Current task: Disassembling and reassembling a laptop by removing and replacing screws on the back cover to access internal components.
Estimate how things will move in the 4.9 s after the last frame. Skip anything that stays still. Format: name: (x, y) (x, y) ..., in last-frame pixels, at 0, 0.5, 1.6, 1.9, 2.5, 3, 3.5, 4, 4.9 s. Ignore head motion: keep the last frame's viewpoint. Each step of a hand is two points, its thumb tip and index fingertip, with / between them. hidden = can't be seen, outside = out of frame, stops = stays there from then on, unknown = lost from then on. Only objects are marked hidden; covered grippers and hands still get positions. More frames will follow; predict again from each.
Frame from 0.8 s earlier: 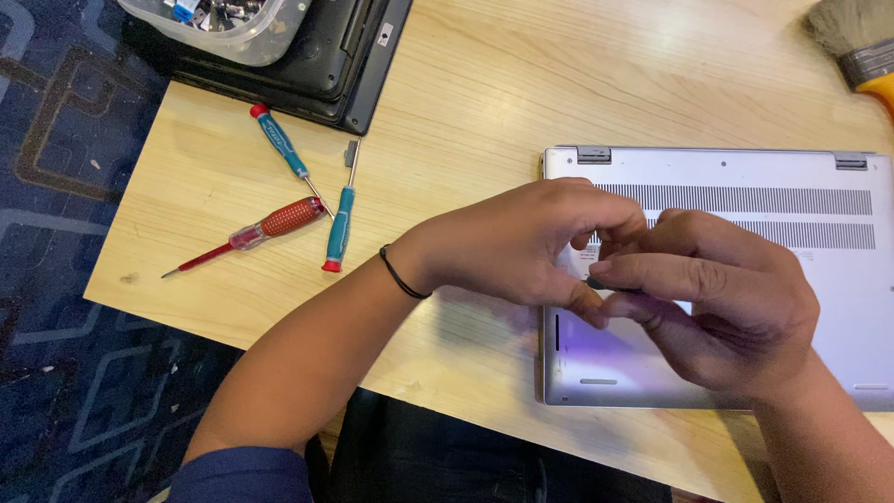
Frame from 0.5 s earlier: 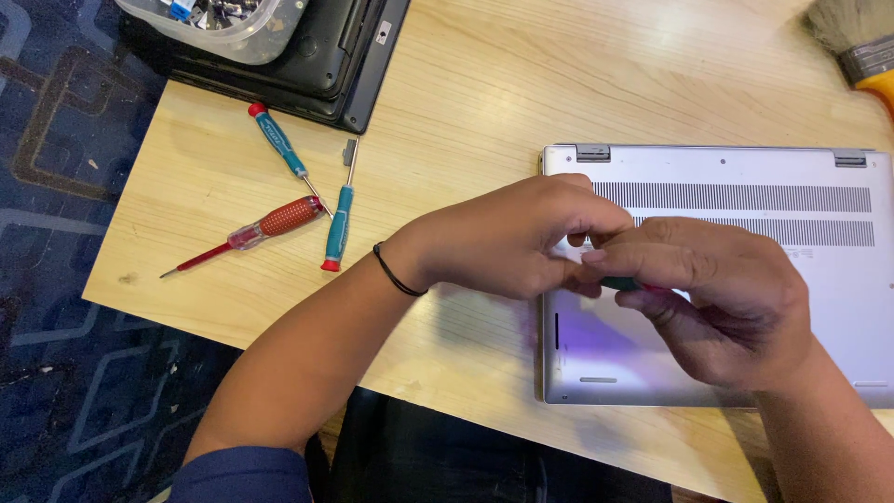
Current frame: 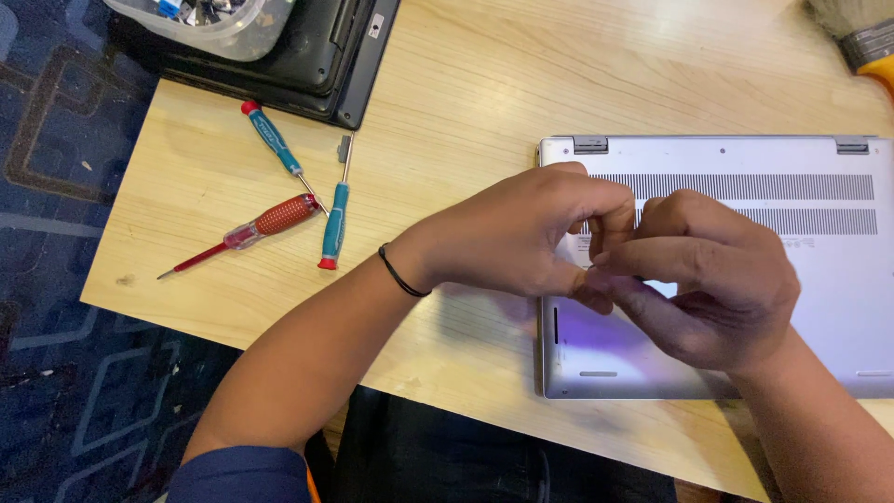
silver Dell laptop: (724, 265) (724, 265) (724, 265) (724, 265) (724, 265) (724, 265) (724, 265) (724, 265) (693, 271)
teal precision screwdriver with red cap: (595, 272) (599, 274) (603, 275) (612, 274) (611, 272) (626, 271) (686, 207) (471, 141) (435, 232)
left hand: (611, 314)/(607, 266) (606, 292)/(585, 260) (607, 297)/(597, 271) (591, 268)/(580, 272) (596, 295)/(589, 268) (604, 286)/(585, 261) (620, 217)/(629, 208) (438, 145)/(462, 105) (564, 173)/(521, 162)
right hand: (605, 273)/(608, 261) (600, 289)/(579, 264) (609, 301)/(583, 262) (613, 280)/(588, 261) (623, 276)/(592, 263) (642, 262)/(601, 261) outside (842, 221)/(878, 244) (829, 206)/(854, 230)

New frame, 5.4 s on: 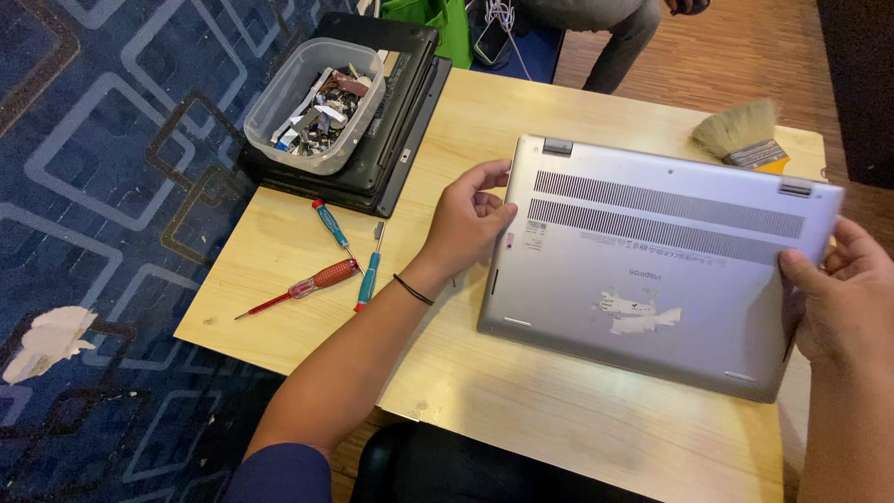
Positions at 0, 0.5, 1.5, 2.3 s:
silver Dell laptop: (654, 263) (687, 246) (557, 150) (544, 144)
left hand: (515, 210)/(514, 167) (481, 193)/(489, 177) (467, 212)/(439, 169) (420, 239)/(419, 185)
right hand: (782, 255)/(819, 218) (789, 273)/(817, 263) (676, 220)/(652, 171) (649, 209)/(653, 158)

